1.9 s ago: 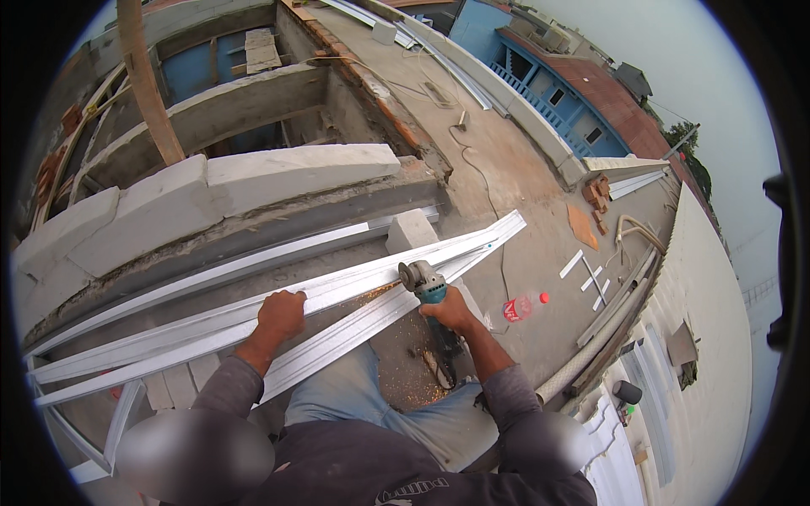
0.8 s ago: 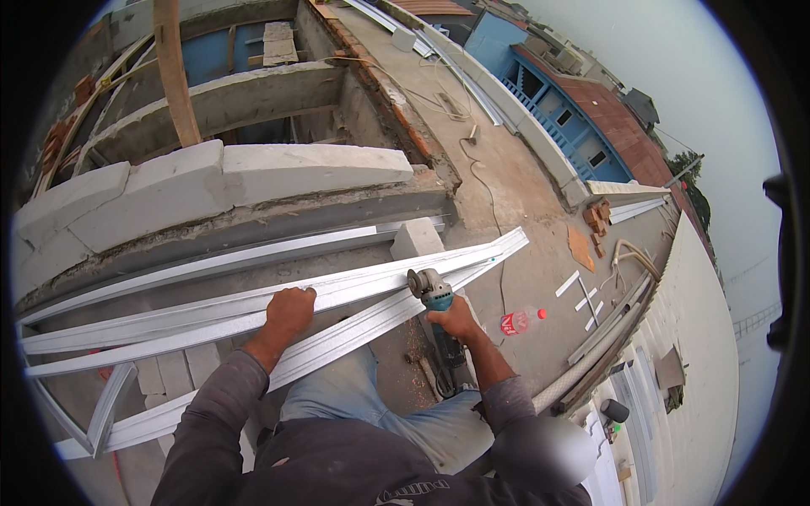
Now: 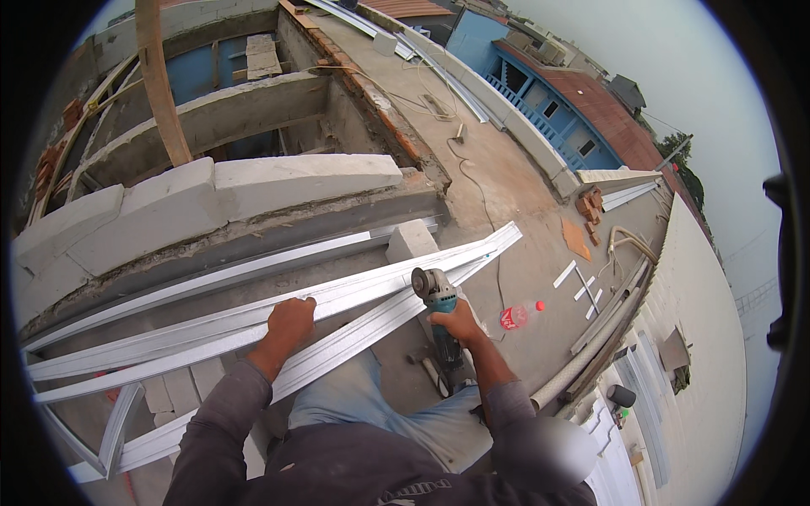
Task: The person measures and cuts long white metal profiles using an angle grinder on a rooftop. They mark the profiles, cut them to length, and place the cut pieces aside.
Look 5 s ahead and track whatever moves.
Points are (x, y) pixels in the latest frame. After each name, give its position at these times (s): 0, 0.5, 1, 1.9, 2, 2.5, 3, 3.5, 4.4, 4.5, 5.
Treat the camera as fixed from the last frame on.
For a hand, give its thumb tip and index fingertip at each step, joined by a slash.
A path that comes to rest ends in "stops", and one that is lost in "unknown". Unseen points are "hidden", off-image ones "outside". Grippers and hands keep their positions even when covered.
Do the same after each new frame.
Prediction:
teal corded angle grinder: (442, 310) (474, 338) (502, 340) (442, 314) (442, 314) (442, 307) (502, 329) (517, 355) (709, 284) (725, 251) (566, 168)
long white metal profile: (295, 314) (309, 331) (323, 300) (310, 304) (310, 305) (313, 304) (320, 299) (317, 297) (310, 306) (312, 306) (343, 270)
left hand: (306, 323)/(306, 308) (311, 356)/(308, 320) (315, 323)/(310, 293) (311, 319)/(310, 307) (311, 318)/(311, 307) (313, 322)/(311, 307) (330, 321)/(312, 288) (318, 319)/(305, 284) (310, 333)/(284, 286) (319, 337)/(286, 291) (337, 213)/(310, 170)
right hand: (430, 317)/(433, 308) (473, 330)/(471, 328) (503, 329)/(503, 328) (430, 318)/(435, 308) (429, 318)/(435, 309) (429, 315)/(435, 304) (499, 320)/(504, 316) (527, 343)/(527, 344) (720, 268)/(717, 283) (737, 238)/(731, 252) (577, 161)/(563, 169)

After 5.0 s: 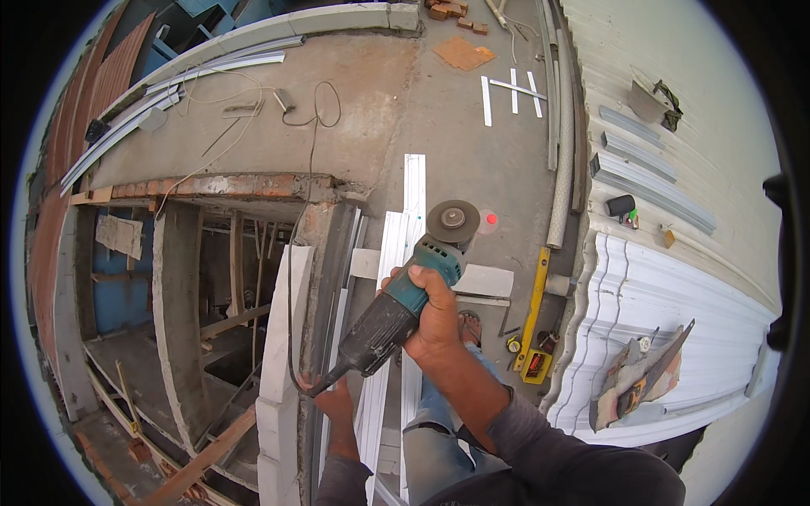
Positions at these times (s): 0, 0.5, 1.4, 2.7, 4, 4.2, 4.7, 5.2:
teal corded angle grinder: (411, 291) (422, 353) (418, 343) (417, 342) (415, 341) (415, 340) (418, 334) (415, 331)
long white metal profile: (376, 386) (376, 389) (384, 368) stops
left hand: (339, 371)/(301, 372) (388, 396)/(359, 378) (394, 380)/(371, 363) stops
right hand: (412, 269)/(408, 265) (410, 349)/(415, 348) (407, 341)/(413, 338) (409, 340)/(413, 338) (405, 337)/(410, 336) (405, 336)/(410, 337) (408, 331)/(414, 330) (408, 328)/(413, 329)

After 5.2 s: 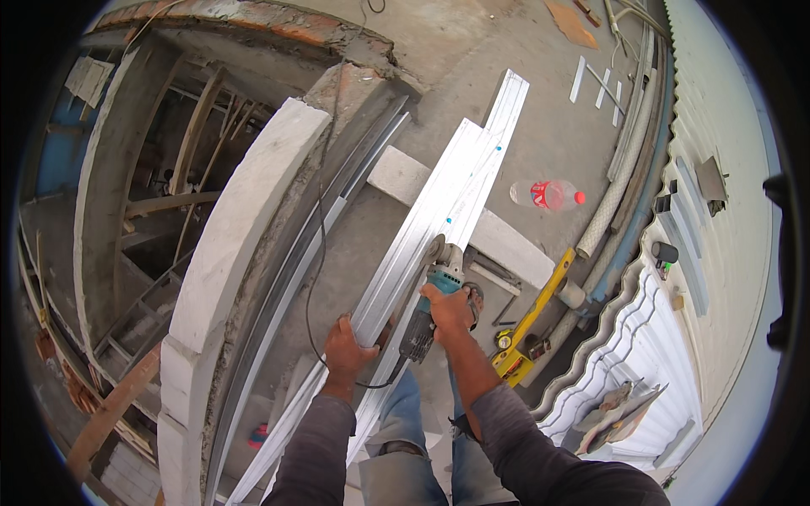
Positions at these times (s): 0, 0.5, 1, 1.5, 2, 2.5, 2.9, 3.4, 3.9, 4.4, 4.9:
teal corded angle grinder: (433, 296) (438, 287) (438, 286) (443, 277) (448, 270) (449, 267) (451, 260) (452, 257) (458, 247) (460, 246) (466, 234)
left hand: (374, 349)/(348, 316) (367, 344)/(348, 317) (376, 349)/(349, 316) (377, 343)/(349, 310) (364, 331)/(349, 309) stops
right hand: (424, 289)/(429, 291) (429, 280)/(434, 281) (429, 278)/(434, 279) (436, 267)/(441, 265) (438, 264)/(442, 263) (439, 259)/(444, 259) (443, 251)/(447, 251) (443, 248)/(449, 247) (450, 237)/(456, 236) (450, 238)/(456, 239) (459, 226)/(462, 225)

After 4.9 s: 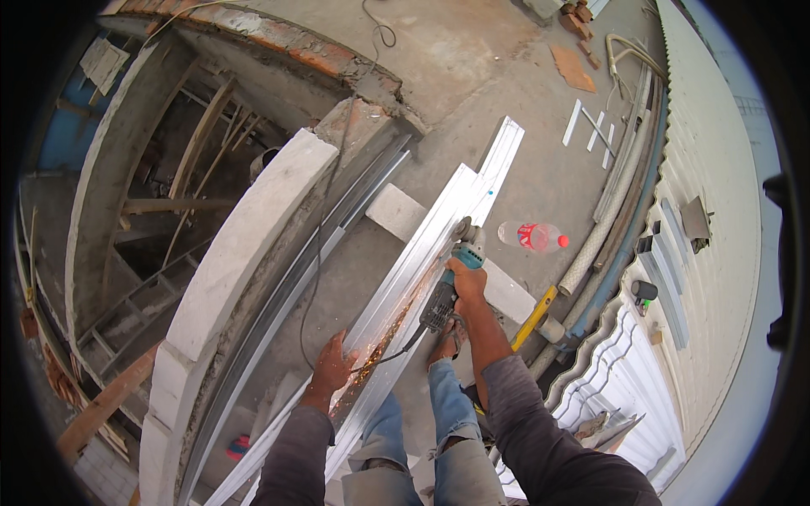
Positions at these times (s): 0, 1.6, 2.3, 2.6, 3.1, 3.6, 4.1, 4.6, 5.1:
teal corded angle grinder: (454, 271) (465, 254) (464, 254) (463, 254) (473, 243) (472, 243) (480, 237) (482, 235) (485, 229)
long white metal profile: (354, 343) (369, 327) stops
left hand: (356, 354)/(342, 331) (372, 331)/(355, 312) stops
right hand: (448, 263)/(451, 262) (460, 242)/(463, 243) (457, 245)/(460, 246) (460, 242)/(464, 243) (468, 231)/(470, 232) (466, 231)/(470, 231) (474, 224)/(478, 224) (475, 222)/(480, 222) (479, 216)/(483, 218)

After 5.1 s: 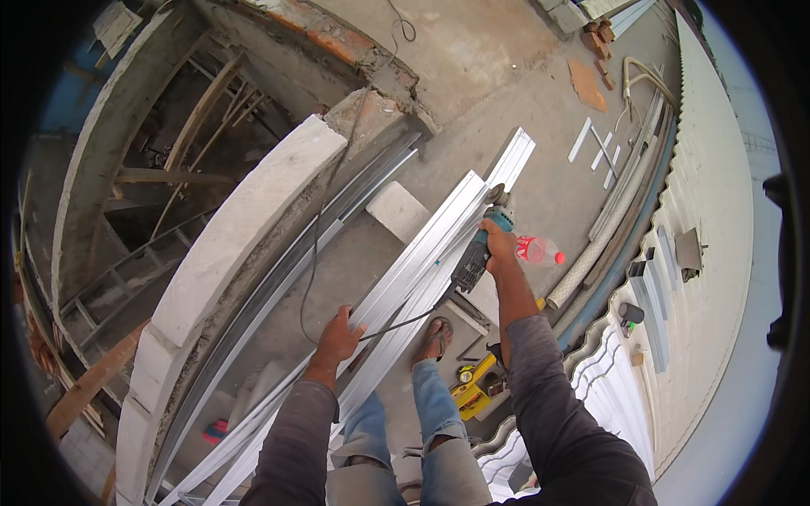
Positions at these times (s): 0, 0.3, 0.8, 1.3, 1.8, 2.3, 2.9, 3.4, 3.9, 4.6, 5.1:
teal corded angle grinder: (485, 238) (492, 243) (522, 266) (513, 237) (510, 233) (512, 231) (513, 229) (514, 226) (513, 223) (512, 225) (532, 304)
left hand: (364, 328)/(348, 309) (365, 329)/(347, 308) (365, 351)/(347, 312) (365, 347)/(344, 316) (368, 344)/(346, 318) (368, 344)/(346, 317) (366, 342)/(349, 317) (363, 338)/(350, 315) (365, 339)/(350, 316) (366, 339)/(351, 317) (363, 347)/(345, 321)
right hand: (481, 223)/(484, 226) (491, 229)/(491, 230) (516, 259)/(518, 253) (503, 232)/(506, 229) (499, 226)/(503, 225) (501, 227)/(504, 226) (503, 225)/(506, 224) (502, 221)/(506, 221) (501, 217)/(505, 219) (501, 218)/(504, 219) (529, 297)/(525, 293)

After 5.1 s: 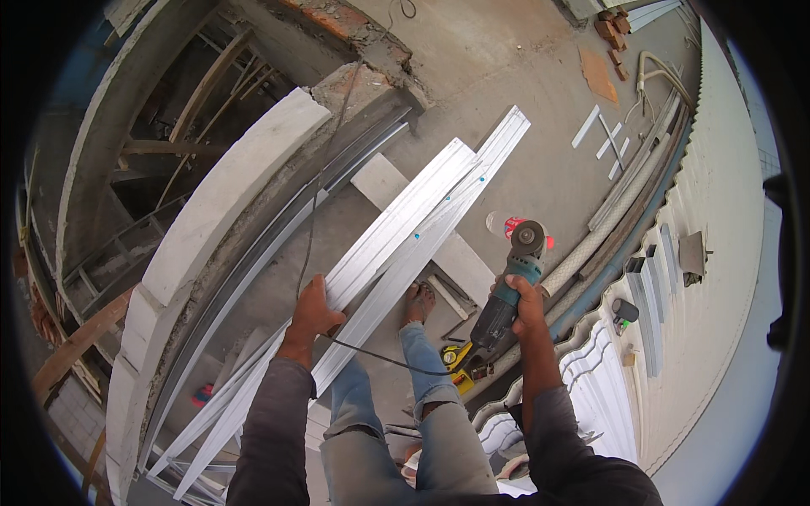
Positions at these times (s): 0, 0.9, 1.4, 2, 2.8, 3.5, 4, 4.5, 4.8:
teal corded angle grinder: (511, 286) (427, 314) (397, 319) (390, 315) (429, 324) (437, 296) (435, 285) (436, 287) (454, 330)
long white metal profile: (334, 291) (333, 291) (323, 306) (320, 309) (322, 312) (329, 303) (327, 307) stops
left hand: (340, 316)/(324, 290) (341, 310)/(325, 279) (331, 335)/(311, 289) (329, 336)/(312, 292) (333, 334)/(310, 296) (340, 320)/(322, 283) (339, 321)/(323, 282) (340, 320)/(324, 282) (346, 320)/(320, 289)
right hand: (509, 279)/(506, 275) (416, 316)/(423, 301) (389, 312)/(391, 312) (381, 305)/(384, 308) (417, 324)/(422, 319) (426, 304)/(436, 282) (423, 295)/(432, 269) (425, 297)/(433, 273) (445, 333)/(447, 322)

